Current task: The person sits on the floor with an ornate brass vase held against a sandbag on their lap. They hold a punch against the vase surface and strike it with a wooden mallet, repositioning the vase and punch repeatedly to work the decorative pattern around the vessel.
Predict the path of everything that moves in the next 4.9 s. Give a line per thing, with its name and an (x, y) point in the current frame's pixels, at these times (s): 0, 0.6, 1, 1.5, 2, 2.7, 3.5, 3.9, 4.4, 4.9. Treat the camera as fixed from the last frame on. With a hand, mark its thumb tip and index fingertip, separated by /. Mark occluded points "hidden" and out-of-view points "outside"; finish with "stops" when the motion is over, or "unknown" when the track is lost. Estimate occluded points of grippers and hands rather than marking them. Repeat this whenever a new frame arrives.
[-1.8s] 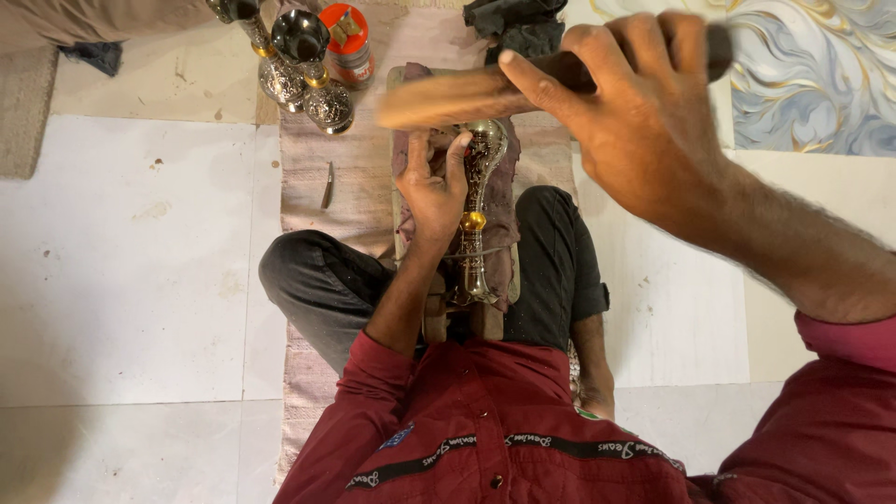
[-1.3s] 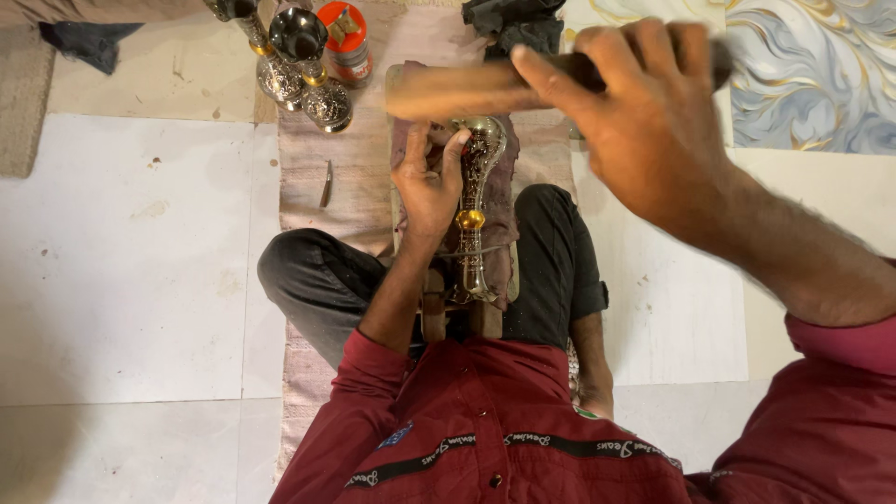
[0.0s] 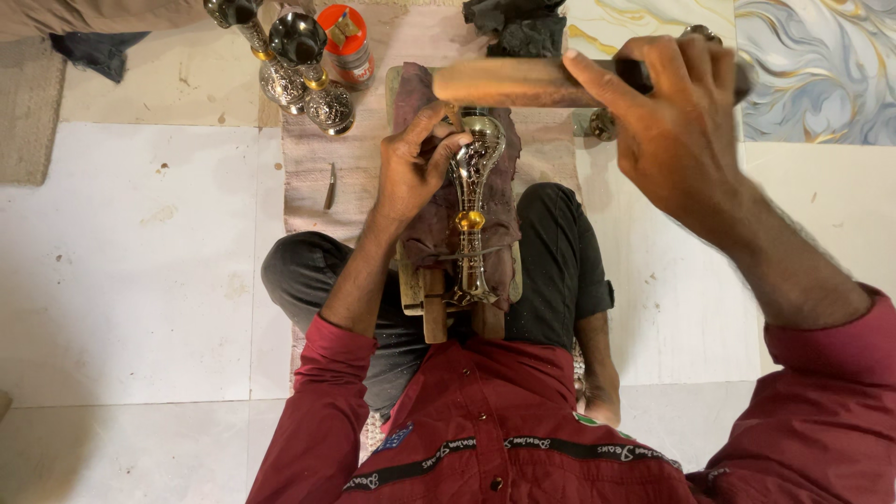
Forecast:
wooden mallet: (588, 81) (579, 91) (577, 92) (561, 87) (578, 103) (610, 80) (585, 95) (584, 100) (578, 105) (587, 112)
small metal punch: (445, 130) (446, 128) (447, 127) (458, 119) (457, 120) (468, 115) (476, 116) stops
left hand: (466, 137)/(458, 102) (468, 138)/(464, 100) (467, 138)/(465, 99) (468, 136)/(472, 100) (465, 137)/(473, 99) (471, 137)/(478, 93) (471, 139)/(483, 95) (472, 139)/(486, 97) stops
right hand: (625, 103)/(578, 62) (615, 111)/(570, 72) (616, 113)/(569, 76) (602, 121)/(576, 74) (610, 124)/(586, 88) (613, 137)/(627, 70) (619, 131)/(603, 80) (620, 131)/(603, 84) (612, 134)/(610, 80) (615, 136)/(602, 92)

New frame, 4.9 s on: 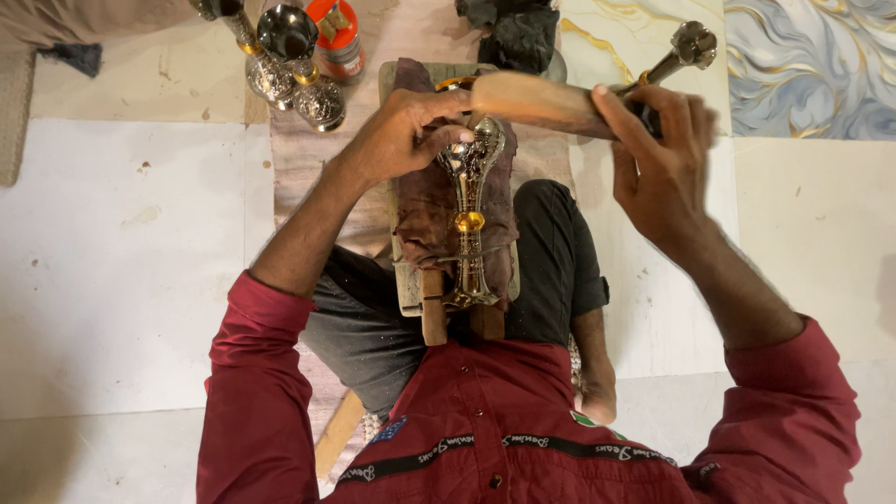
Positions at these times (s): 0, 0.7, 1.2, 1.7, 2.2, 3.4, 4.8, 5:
wooden mallet: (585, 112) (565, 131) (544, 167) (541, 164) (588, 126) (575, 140) (554, 155) (556, 149)
small metal punch: (470, 119) (466, 115) (424, 142) (472, 144) stops
left hand: (467, 135)/(487, 100) (462, 129)/(473, 93) (444, 155)/(436, 118) (469, 171)/(475, 133) (472, 169)/(485, 122) (469, 166)/(485, 121) (469, 167)/(477, 125) (471, 166)/(477, 124)
right hand: (612, 136)/(601, 92) (599, 162)/(590, 123) (552, 210)/(559, 164) (560, 204)/(563, 156) (592, 173)/(604, 113) (603, 173)/(597, 125) (583, 190)/(575, 146) (591, 181)/(578, 139)

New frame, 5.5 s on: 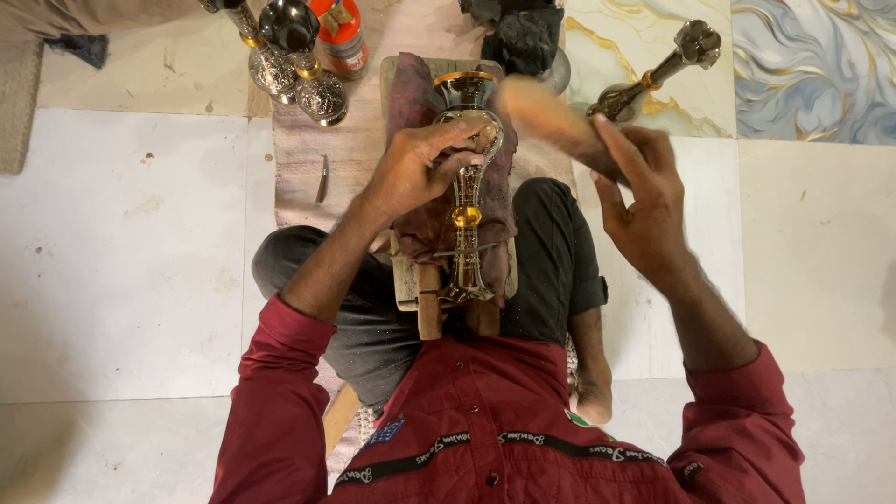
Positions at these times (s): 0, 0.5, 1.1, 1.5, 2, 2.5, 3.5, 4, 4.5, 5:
wooden mallet: (577, 136) (573, 147) (590, 134) (597, 143) (592, 150) (560, 157) (604, 149) (583, 163) (595, 158) (593, 163)
small metal punch: (482, 140) (477, 145) (482, 142) (484, 143) (484, 145) (469, 125) (499, 144) (488, 146) (501, 144) (498, 146)
left hand: (474, 162)/(481, 116) (474, 162)/(486, 118) (470, 160)/(488, 123) (469, 160)/(487, 122) (473, 160)/(489, 124) (468, 149)/(475, 104) (486, 161)/(503, 124) (487, 164)/(508, 122) (483, 164)/(508, 127) (484, 165)/(505, 130)
right hand: (606, 176)/(595, 124) (599, 173)/(598, 123) (598, 170)/(604, 123) (610, 181)/(609, 135) (609, 183)/(619, 140) (590, 203)/(589, 153) (605, 185)/(610, 136) (609, 186)/(609, 147) (614, 190)/(617, 148) (616, 191)/(628, 150)

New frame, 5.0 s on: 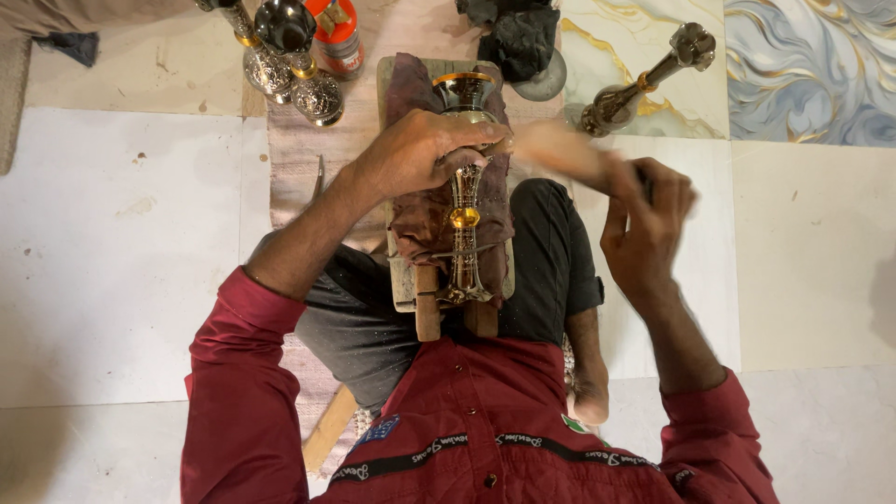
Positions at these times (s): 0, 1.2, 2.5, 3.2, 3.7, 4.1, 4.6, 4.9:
wooden mallet: (591, 165) (575, 167) (596, 179) (625, 182) (583, 176) (617, 189) (588, 176) (581, 170)
small metal punch: (496, 147) (497, 145) (511, 144) (513, 146) (504, 146) (515, 147) stops
left hand: (482, 166)/(503, 131) (483, 160)/(501, 123) (491, 165)/(520, 128) stops
right hand: (613, 192)/(626, 152) (602, 209)/(604, 165) (596, 207)/(618, 167) (599, 207)/(623, 169) (600, 208)/(621, 173) (599, 206)/(628, 179) (600, 209)/(617, 174) (590, 217)/(608, 172)

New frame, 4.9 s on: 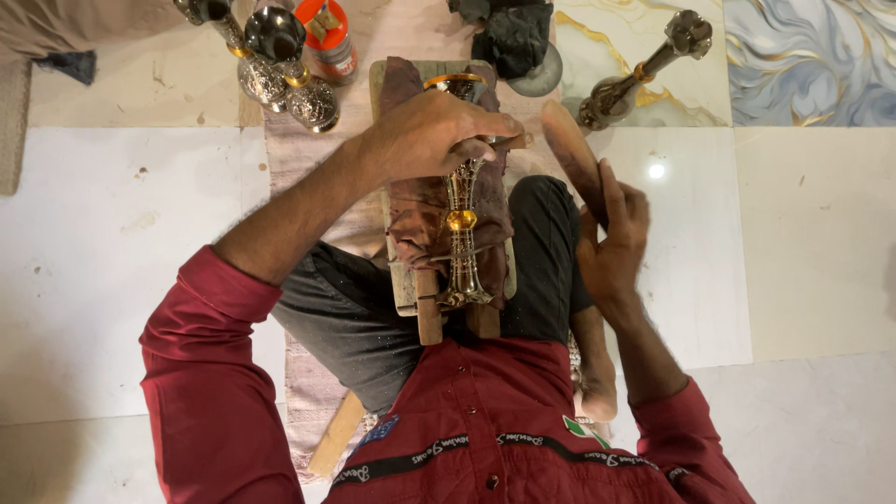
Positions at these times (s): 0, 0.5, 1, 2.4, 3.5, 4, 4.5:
wooden mallet: (580, 165) (552, 184) (593, 179) (595, 192) (578, 182) (525, 199) (610, 167)
small metal punch: (511, 141) (522, 138) (523, 141) (525, 146) (526, 144) (524, 129) (527, 132)
left hand: (489, 158)/(520, 127) (494, 149)/(530, 126) (486, 150)/(532, 129) (490, 157)/(534, 133) (489, 151)/(538, 129) (498, 148)/(536, 111) (499, 149)/(539, 119)
right hand: (590, 212)/(607, 165) (552, 219)/(563, 172) (578, 208)/(609, 171) (588, 217)/(616, 185) (582, 223)/(598, 185) (529, 236)/(544, 189) (576, 211)/(608, 176)

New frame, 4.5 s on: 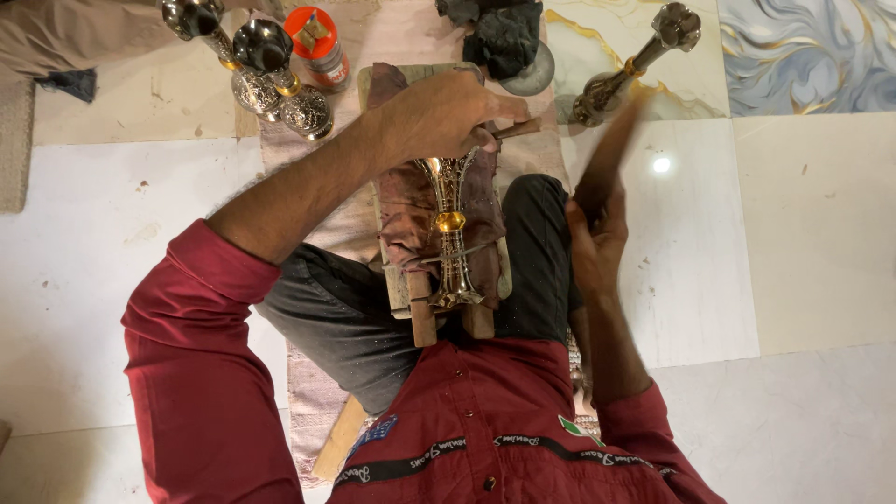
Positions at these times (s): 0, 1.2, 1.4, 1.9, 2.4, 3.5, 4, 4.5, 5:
wooden mallet: (605, 161) (594, 178) (586, 179) (619, 176) (579, 177) (535, 157) (555, 118) (563, 138) (567, 141)
small metal punch: (518, 129) (521, 134) (520, 134) (521, 134) (521, 134) (445, 131) (439, 142) hidden hidden
left hand: (491, 147)/(529, 114) (494, 153)/(530, 119) (492, 153)/(528, 119) (494, 150)/(531, 118) (496, 151)/(529, 119) (456, 143)/(447, 110) (451, 147)/(441, 120) (452, 148)/(445, 134) (451, 150)/(449, 133)
right hand: (572, 207)/(603, 170) (586, 212)/(612, 172) (584, 213)/(606, 174) (589, 210)/(613, 174) (584, 213)/(611, 177) (562, 198)/(560, 150) (594, 154)/(581, 107) (595, 153)/(563, 122) (587, 153)/(557, 127)

